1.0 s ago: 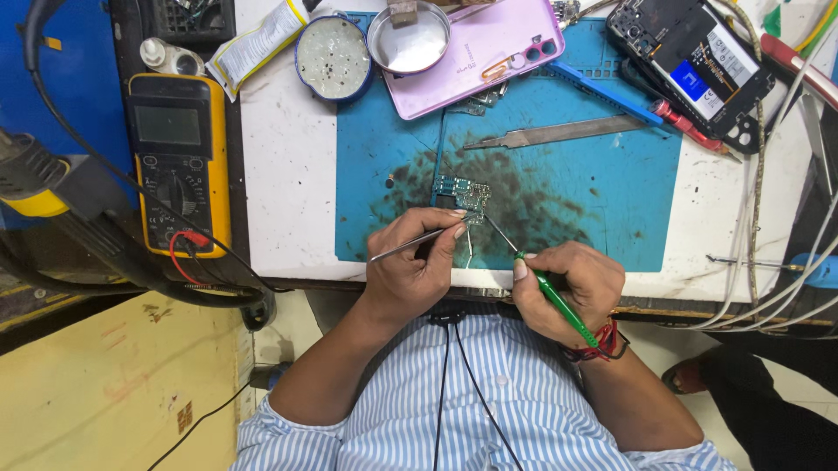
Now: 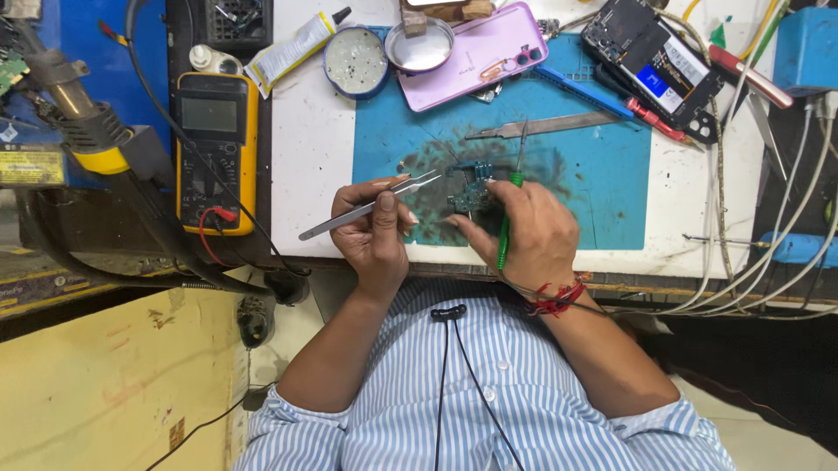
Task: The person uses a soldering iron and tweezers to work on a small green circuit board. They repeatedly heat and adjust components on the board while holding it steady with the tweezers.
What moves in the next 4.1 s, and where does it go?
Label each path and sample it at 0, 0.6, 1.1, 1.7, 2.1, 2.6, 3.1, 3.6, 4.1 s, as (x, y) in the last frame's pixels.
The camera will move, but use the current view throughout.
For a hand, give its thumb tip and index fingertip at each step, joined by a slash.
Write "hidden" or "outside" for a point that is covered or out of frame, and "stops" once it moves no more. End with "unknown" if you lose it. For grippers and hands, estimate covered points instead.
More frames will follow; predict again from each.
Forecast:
green soldering iron: (511, 209) (520, 190) (552, 201) (548, 254) (547, 254) (547, 254) (546, 253) stops
metal tweezers: (371, 207) (404, 209) (413, 206) (423, 210) stops
small green circuit board: (471, 192) (476, 178) stops
left hand: (387, 199)/(381, 194) (439, 202)/(431, 190) (449, 198)/(447, 190) stops
right hand: (459, 219)/(493, 185) (484, 202)/(498, 165) (537, 208)/(557, 173) (528, 236)/(536, 233) (525, 237)/(536, 235) (526, 237)/(536, 234) (523, 234)/(536, 234) (521, 235)/(532, 233) (517, 236)/(526, 232)

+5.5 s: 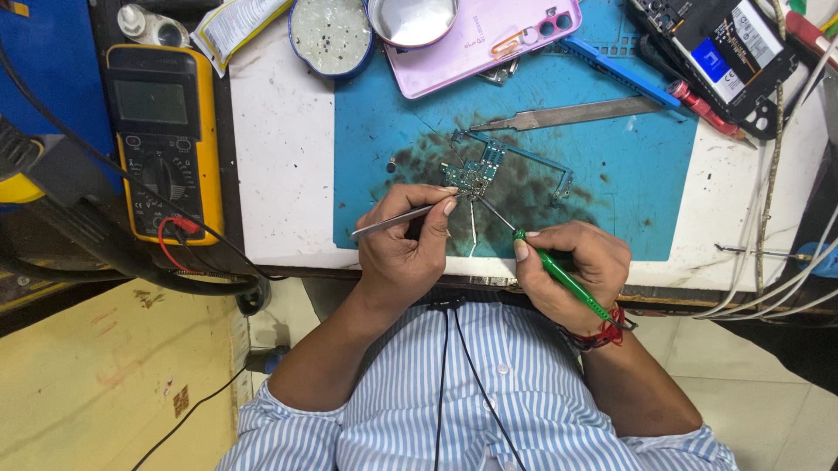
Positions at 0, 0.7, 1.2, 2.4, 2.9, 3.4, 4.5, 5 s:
green soldering iron: (546, 263) (545, 261) (545, 262) (550, 261) (556, 222) (549, 175) (598, 246) (582, 261)
metal tweezers: (409, 216) (408, 216) (408, 216) (389, 213) (383, 207) (357, 210) (421, 229) (435, 221)
left hand: (450, 199)/(446, 196) (450, 201)/(446, 196) (450, 201)/(446, 196) (432, 202)/(426, 194) (422, 196)/(413, 180) (381, 201)/(374, 188) (461, 220)/(458, 206) (474, 210)/(471, 199)
right hand: (521, 243)/(532, 240) (522, 240)/(533, 238) (521, 242)/(533, 239) (529, 241)/(540, 237) (516, 214)/(552, 169) (552, 174)/(529, 160) (581, 229)/(594, 205) (559, 238)/(575, 237)

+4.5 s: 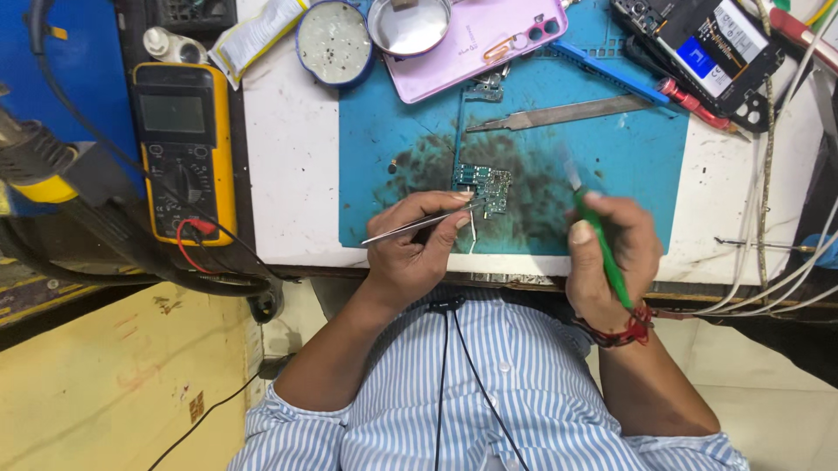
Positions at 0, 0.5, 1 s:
green soldering iron: (597, 235) (584, 252) (581, 248)
metal tweezers: (423, 222) (437, 214) (438, 213)
left hand: (461, 212)/(459, 200) (474, 203)/(471, 192) (475, 201)/(472, 192)
right hand: (580, 219)/(593, 196) (561, 231)/(576, 229) (558, 225)/(572, 223)

